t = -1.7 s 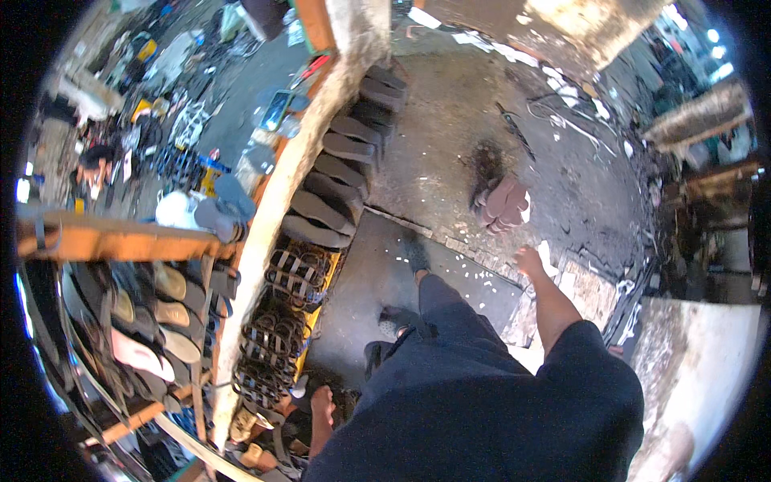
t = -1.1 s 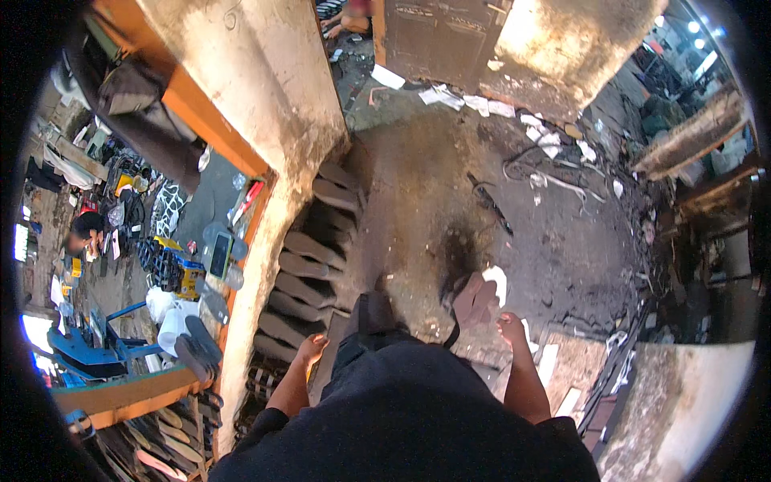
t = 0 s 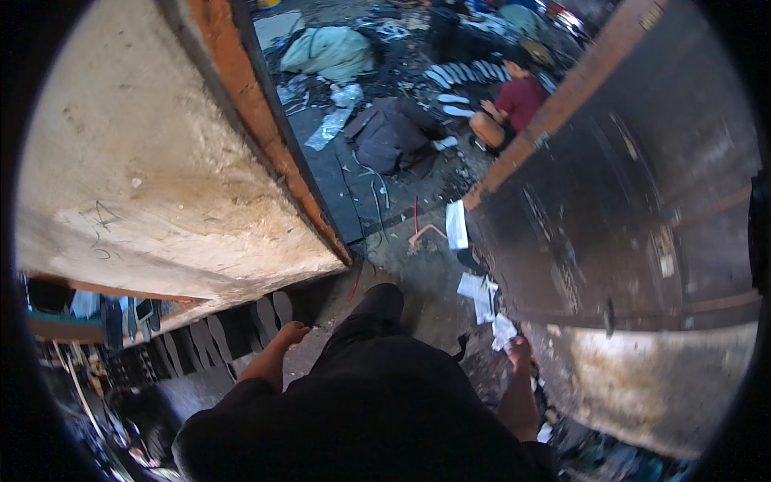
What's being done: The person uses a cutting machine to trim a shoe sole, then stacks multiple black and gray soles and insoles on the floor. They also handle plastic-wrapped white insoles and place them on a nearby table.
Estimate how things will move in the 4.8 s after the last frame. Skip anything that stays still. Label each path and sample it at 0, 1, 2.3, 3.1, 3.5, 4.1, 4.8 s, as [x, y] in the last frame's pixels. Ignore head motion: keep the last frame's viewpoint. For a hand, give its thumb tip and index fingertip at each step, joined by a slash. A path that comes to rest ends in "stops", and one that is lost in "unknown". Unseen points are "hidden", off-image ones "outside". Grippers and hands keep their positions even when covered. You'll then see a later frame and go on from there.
left hand: [310, 332]/[303, 335] [374, 259]/[372, 267] [217, 143]/[220, 155] [158, 138]/[161, 148] [186, 116]/[193, 117] [188, 97]/[195, 98] [182, 108]/[191, 109]
right hand: [510, 342]/[510, 339] [438, 122]/[440, 124] [233, 56]/[232, 57] [189, 80]/[191, 81] [121, 119]/[122, 118] [139, 128]/[141, 130] [131, 134]/[132, 135]

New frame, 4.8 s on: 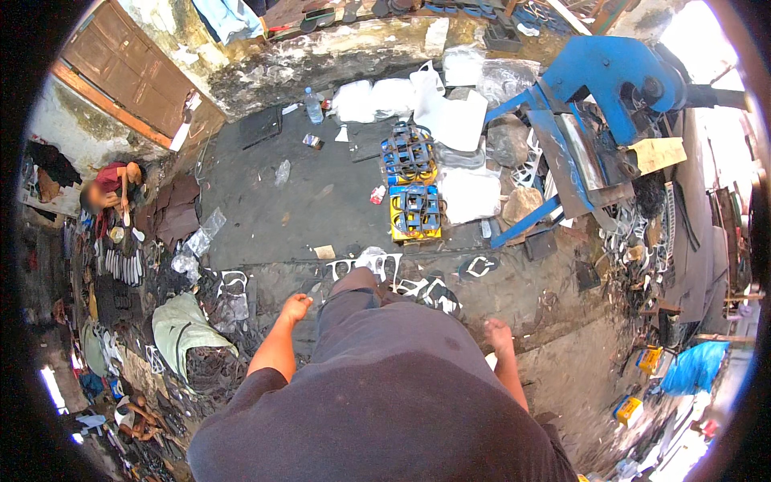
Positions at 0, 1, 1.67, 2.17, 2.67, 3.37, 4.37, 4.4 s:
plastic bag of white insoles: [353, 101] [353, 101] [353, 101] [353, 101] [329, 89] [321, 71] [432, 308] [440, 320]
left hand: [312, 300]/[304, 297] [285, 288]/[279, 289] [237, 263]/[238, 270] [255, 261]/[254, 271] [262, 160]/[258, 162] [312, 80]/[316, 73] [396, 291]/[422, 299] [401, 304]/[424, 311]
right hand: [486, 322]/[486, 322] [467, 285]/[470, 281] [356, 136]/[364, 131] [326, 124]/[324, 108] [352, 92]/[353, 90] [335, 76]/[340, 60] [393, 307]/[408, 302] [403, 321]/[417, 315]

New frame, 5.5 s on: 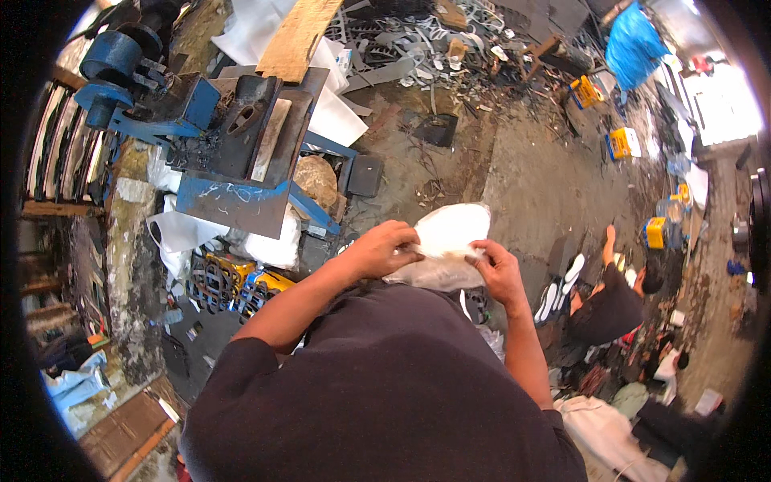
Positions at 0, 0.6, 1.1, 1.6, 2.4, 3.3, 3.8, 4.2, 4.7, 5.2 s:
plastic bag of white insoles: [448, 241] [400, 170] [314, 196] [306, 237] [304, 227] [334, 286] [340, 363] [336, 371] [318, 284] [358, 192]
left hand: [419, 259]/[414, 245] [386, 215]/[376, 203] [256, 245]/[253, 247] [243, 277]/[237, 279] [265, 250]/[248, 252] [361, 286]/[317, 301] [370, 359]/[351, 360] [348, 378]/[327, 379] [296, 310]/[279, 304] [302, 265]/[293, 270]
right hand: [470, 260]/[473, 249] [438, 183]/[424, 174] [369, 110]/[353, 99] [342, 141]/[333, 132] [296, 138]/[279, 146] [340, 270]/[326, 280] [356, 344]/[346, 349] [326, 347]/[314, 359] [337, 254]/[324, 234] [367, 149]/[376, 153]

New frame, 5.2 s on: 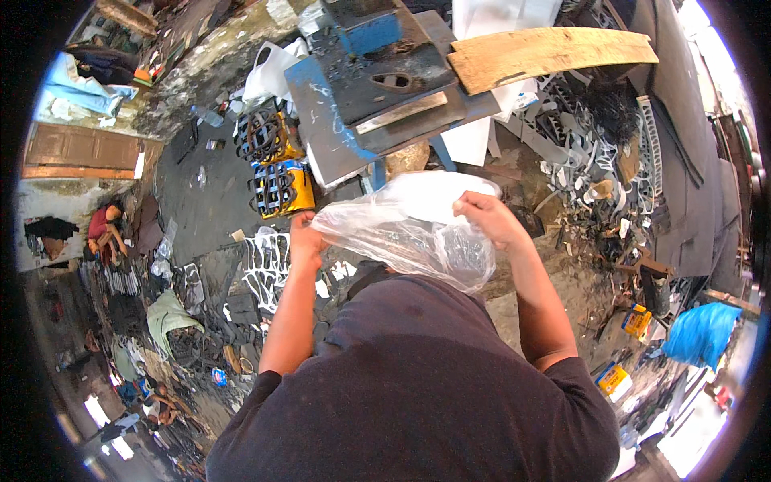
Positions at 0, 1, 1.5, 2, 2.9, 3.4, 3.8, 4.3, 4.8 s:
plastic bag of white insoles: [416, 223] [464, 240] [447, 259] [413, 241] [280, 267] [224, 290] [224, 239] [222, 200] [245, 190]
left hand: [324, 218]/[317, 211] [401, 170]/[388, 142] [425, 211]/[431, 204] [362, 207]/[373, 214] [252, 282]/[265, 288] [180, 304]/[164, 300] [200, 265]/[201, 263] [210, 209]/[208, 218] [223, 198]/[223, 212]
right hand: [455, 207]/[458, 216] [518, 261]/[522, 249] [515, 288]/[531, 263] [494, 212]/[479, 208] [295, 258]/[292, 221] [223, 250]/[223, 256] [221, 204]/[227, 210] [262, 70]/[271, 71] [345, 20]/[346, 12]

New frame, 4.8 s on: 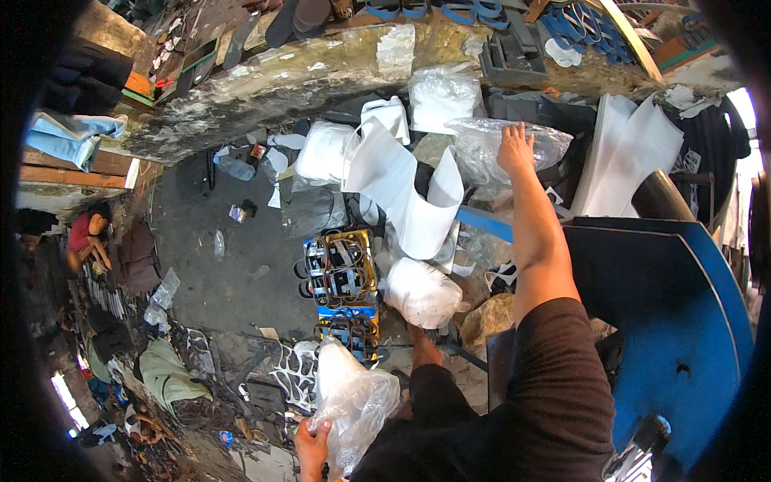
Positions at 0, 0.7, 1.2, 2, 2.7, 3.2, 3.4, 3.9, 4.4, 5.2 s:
plastic bag of white insoles: [352, 404] [363, 400] [364, 399] [366, 387] [374, 387] [389, 390] [400, 402] [397, 411] [375, 407] [446, 412]
large clear bag with white pieces: [506, 149] [497, 161] [506, 157] [529, 146] [524, 159] [530, 167] [488, 248] outside outside [544, 429]
left hand: [329, 422]/[322, 424] [346, 423]/[334, 422] [349, 422]/[337, 423] [353, 404]/[340, 402] [358, 400]/[342, 393] [373, 392]/[343, 365] [418, 370]/[361, 305] [360, 352]/[274, 293] [441, 394]/[429, 380] [482, 372]/[479, 354]
right hand: [506, 142]/[507, 125] [490, 166]/[498, 164] [520, 130]/[527, 132] [550, 113]/[549, 111] [542, 165]/[543, 174] [557, 126]/[548, 116] [562, 164]/[545, 153] [586, 423]/[564, 438] unknown

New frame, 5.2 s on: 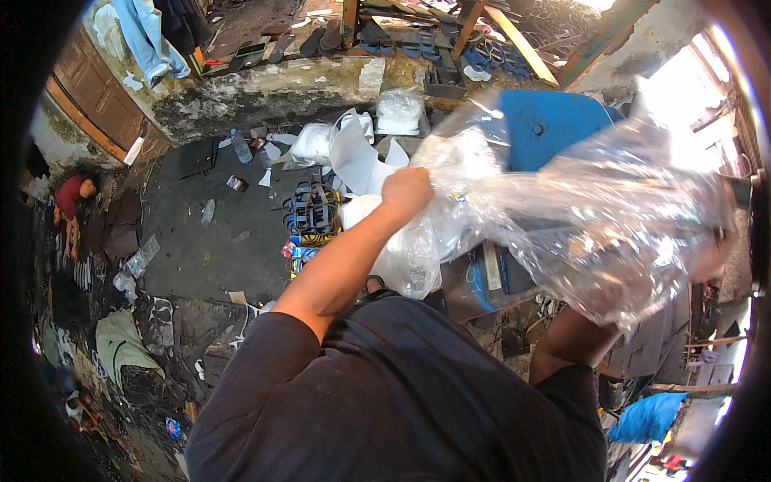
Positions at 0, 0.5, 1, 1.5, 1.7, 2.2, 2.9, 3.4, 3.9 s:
plastic bag of white insoles: [404, 251] [320, 286] [353, 299] [345, 311] [336, 306] [339, 297] [344, 304] [346, 306] [313, 306]
large clear bag with white pieces: [460, 163] [351, 170] [364, 192] [355, 204] [341, 199] [341, 209] [346, 213] [342, 210] [278, 211]
empty clear plastic bag: [602, 223] [563, 257] [518, 268] [512, 297] [528, 302] [529, 305] [462, 292] [430, 295] [412, 304]
left hand: [422, 187]/[419, 182] [336, 214]/[329, 211] [345, 227]/[334, 219] [331, 241]/[321, 236] [316, 235]/[310, 227] [316, 240]/[308, 232] [324, 240]/[315, 236] [321, 238]/[315, 235] [258, 247]/[259, 243]
right hand: [717, 210]/[705, 195] [715, 276]/[723, 264] [614, 298]/[620, 290] [616, 323]/[615, 306] [627, 313]/[622, 299] [618, 298]/[613, 282] [513, 301]/[523, 286] [443, 344]/[443, 335] [423, 330]/[425, 316]

